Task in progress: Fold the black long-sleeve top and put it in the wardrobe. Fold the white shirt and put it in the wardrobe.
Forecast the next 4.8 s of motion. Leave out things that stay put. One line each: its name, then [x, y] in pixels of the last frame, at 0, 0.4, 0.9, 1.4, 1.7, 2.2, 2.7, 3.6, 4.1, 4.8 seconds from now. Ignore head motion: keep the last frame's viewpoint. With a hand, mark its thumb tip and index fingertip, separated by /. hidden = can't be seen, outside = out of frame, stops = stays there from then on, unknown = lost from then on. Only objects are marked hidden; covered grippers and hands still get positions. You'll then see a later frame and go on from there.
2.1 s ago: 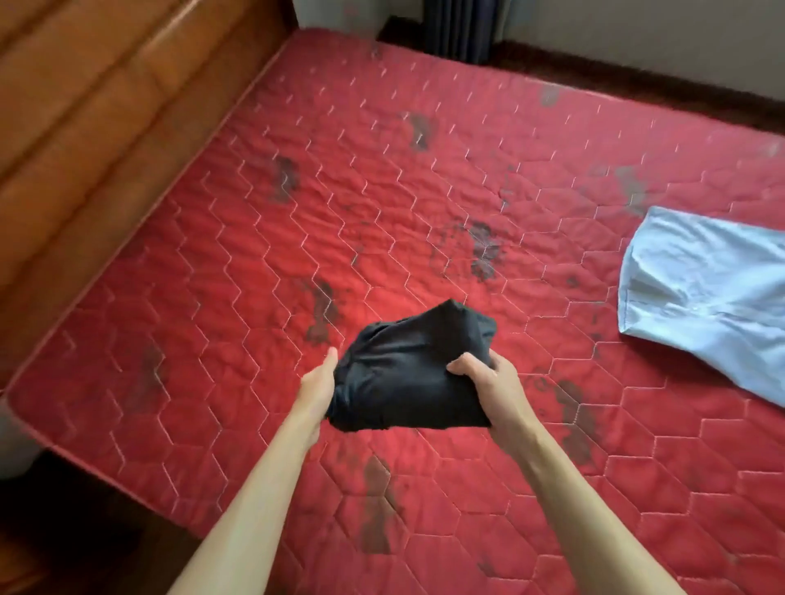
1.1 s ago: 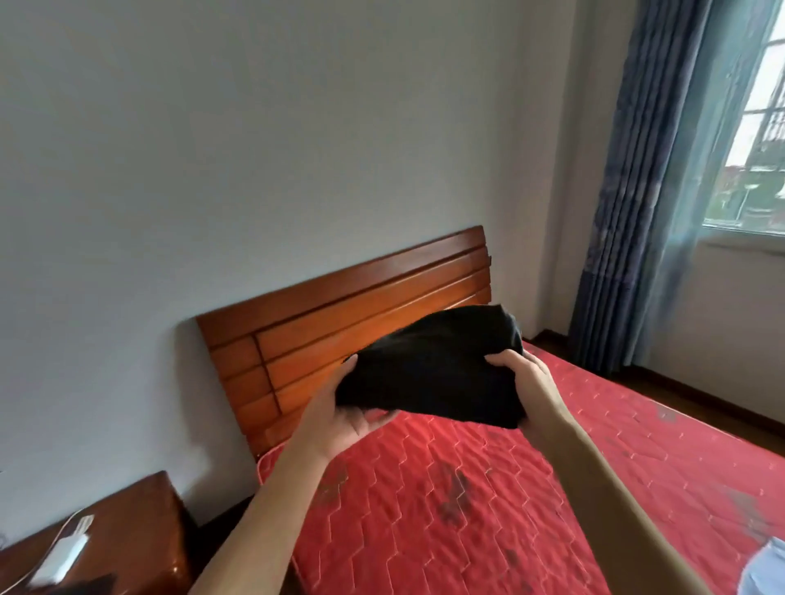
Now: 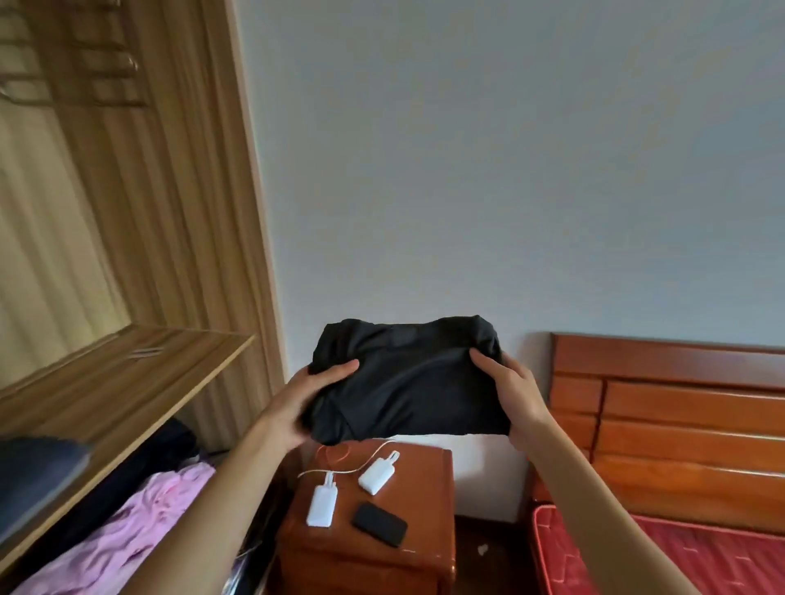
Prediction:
black long-sleeve top: [407, 380] [288, 334] [141, 332] [25, 355] outside outside outside outside hidden hidden
left hand: [364, 361]/[363, 365] [255, 341]/[248, 343] [85, 350]/[61, 343] outside outside outside outside outside outside unknown
right hand: [469, 351]/[465, 348] [328, 312]/[324, 312] [183, 315]/[178, 315] [65, 330]/[64, 336] [6, 372]/[1, 371] outside outside outside outside unknown

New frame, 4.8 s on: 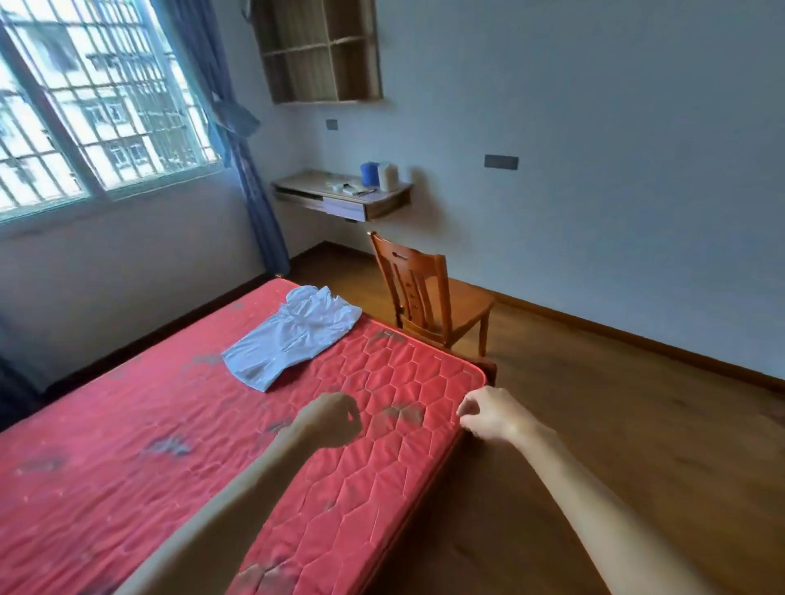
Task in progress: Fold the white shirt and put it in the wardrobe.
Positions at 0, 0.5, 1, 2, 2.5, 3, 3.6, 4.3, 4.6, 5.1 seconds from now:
white button-up shirt: [292, 335] [292, 335] [292, 335] [294, 338] [301, 375] [316, 401] [312, 422] [335, 485] [337, 489] [328, 486]
left hand: [355, 423]/[359, 426] [263, 342]/[263, 347] [225, 331]/[231, 332] [266, 381]/[267, 381] [306, 455]/[311, 447] [281, 479]/[260, 480] [255, 517]/[253, 522] outside outside outside
right hand: [463, 417]/[456, 413] [348, 329]/[342, 334] [289, 314]/[286, 316] [286, 371]/[280, 373] [333, 427]/[320, 429] [342, 449]/[355, 450] [382, 454]/[387, 465] [429, 487]/[434, 474] [440, 477]/[442, 480] [395, 499]/[393, 495]

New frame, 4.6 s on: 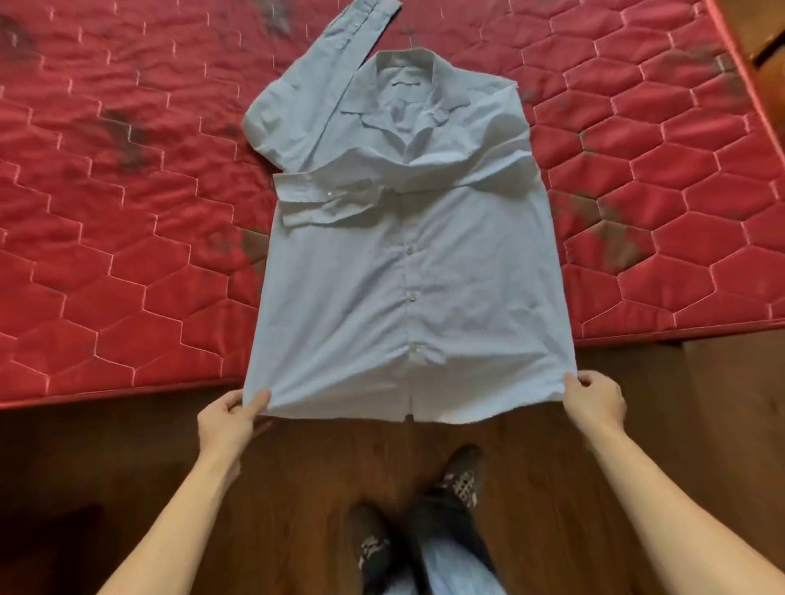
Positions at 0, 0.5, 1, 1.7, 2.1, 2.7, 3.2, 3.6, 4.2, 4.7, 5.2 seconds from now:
white button-up shirt: [411, 245] [398, 229] [404, 202] [438, 120] [480, 78] [482, 114] [453, 44] [404, 144] [402, 181] [404, 172] [404, 168]
left hand: [269, 393]/[260, 389] [279, 348]/[277, 335] [307, 195]/[276, 209] [475, 104]/[476, 111] [653, 46]/[658, 54] [561, 169]/[560, 152] outside/[550, 0] [336, 139]/[348, 119] [300, 171]/[288, 173] [308, 146]/[298, 162] [300, 155]/[287, 141]
right hand: [571, 376]/[567, 379] [475, 342]/[477, 330] [370, 228]/[359, 207] [461, 130]/[475, 102] [688, 122]/[684, 120] outside [533, 39]/[536, 28] [365, 180]/[347, 158] [539, 145]/[565, 133] [505, 206]/[501, 198] [522, 186]/[508, 191]

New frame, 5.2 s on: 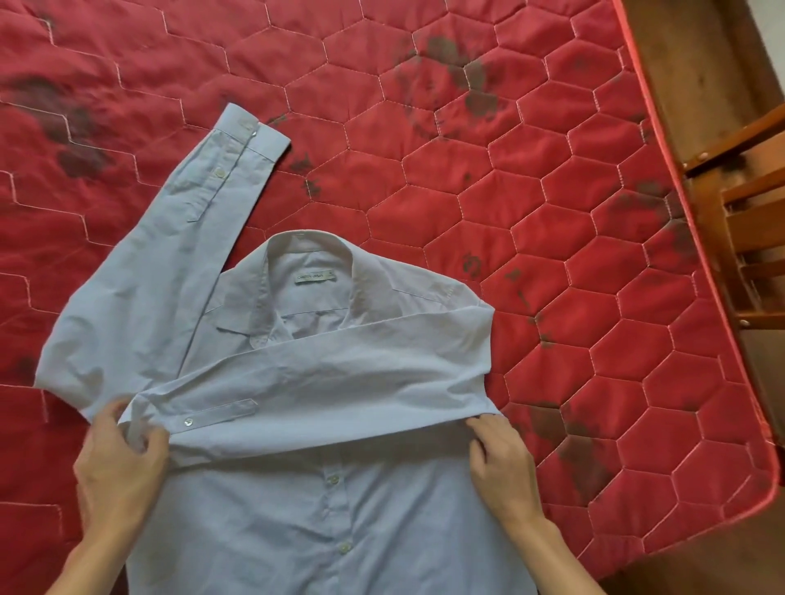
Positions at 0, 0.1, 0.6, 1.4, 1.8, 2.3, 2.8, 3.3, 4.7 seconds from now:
white button-up shirt: [325, 436] [327, 433] [329, 428] [284, 408] [240, 407] [199, 440] [141, 486] [252, 478] [285, 466]
left hand: [158, 427]/[131, 401] [149, 431]/[110, 389] [270, 410]/[248, 364] [176, 355]/[123, 326] [124, 385]/[90, 334] unknown
right hand: [482, 441]/[463, 429] [496, 425]/[476, 425] [422, 365]/[436, 319] [222, 262]/[246, 228] [94, 244]/[173, 220] unknown

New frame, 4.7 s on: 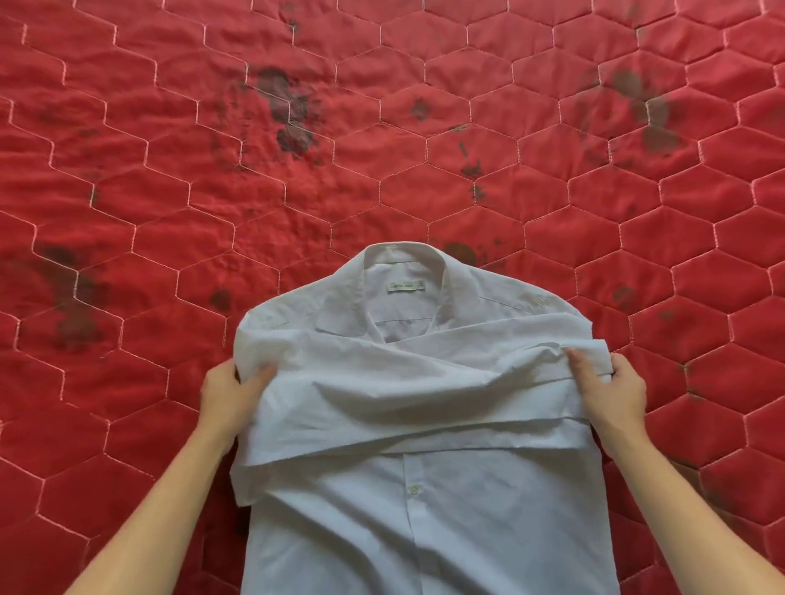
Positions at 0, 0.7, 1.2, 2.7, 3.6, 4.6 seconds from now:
white button-up shirt: [417, 442] [415, 396] [419, 417] [431, 525] [419, 319] [426, 344]
left hand: [276, 362]/[268, 370] [352, 346]/[350, 305] [293, 363]/[260, 324] [179, 587]/[195, 554] [359, 292]/[362, 257] [263, 400]/[238, 405]
right hand: [570, 348]/[583, 371] [453, 339]/[464, 299] [535, 395]/[564, 357] outside [471, 305]/[468, 270] [596, 398]/[597, 401]

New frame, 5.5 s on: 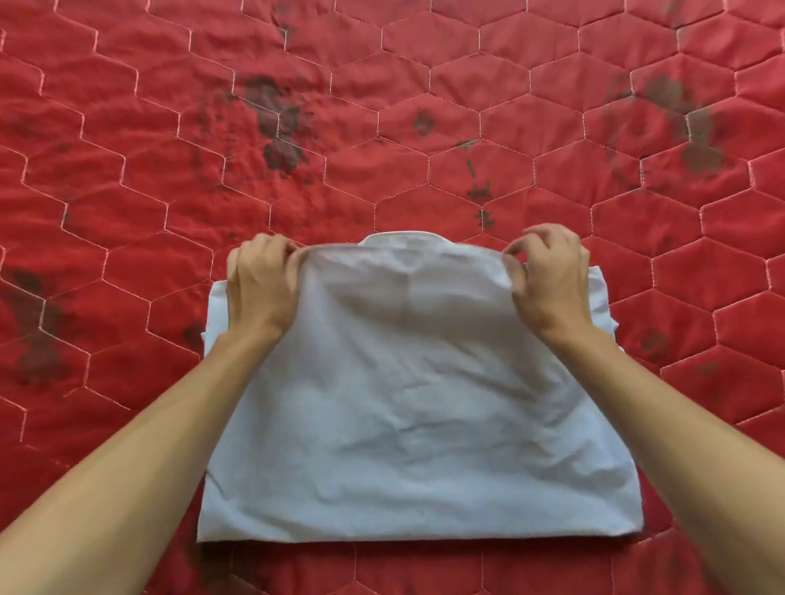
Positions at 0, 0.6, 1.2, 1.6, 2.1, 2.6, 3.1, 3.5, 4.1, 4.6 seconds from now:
white button-up shirt: [417, 393] [405, 384] [418, 393] [417, 404] [300, 407] [308, 406] [298, 421] [260, 467] [283, 353] [299, 354]
left hand: [295, 250]/[288, 260] [325, 351]/[300, 307] [255, 452]/[220, 452] [257, 466]/[244, 468] [167, 466]/[194, 462] [223, 503]/[217, 518] [211, 548]/[187, 506] [127, 578]/[131, 501] [244, 358]/[236, 317] [274, 371]/[244, 337]
right hand: [513, 259]/[515, 257] [473, 334]/[488, 290] [576, 447]/[590, 448] [565, 449]/[573, 423] [182, 544]/[202, 485] [376, 519]/[372, 464] [395, 524]/[422, 454] [411, 509]/[372, 506] [337, 354]/[329, 300] [375, 312]/[399, 269]

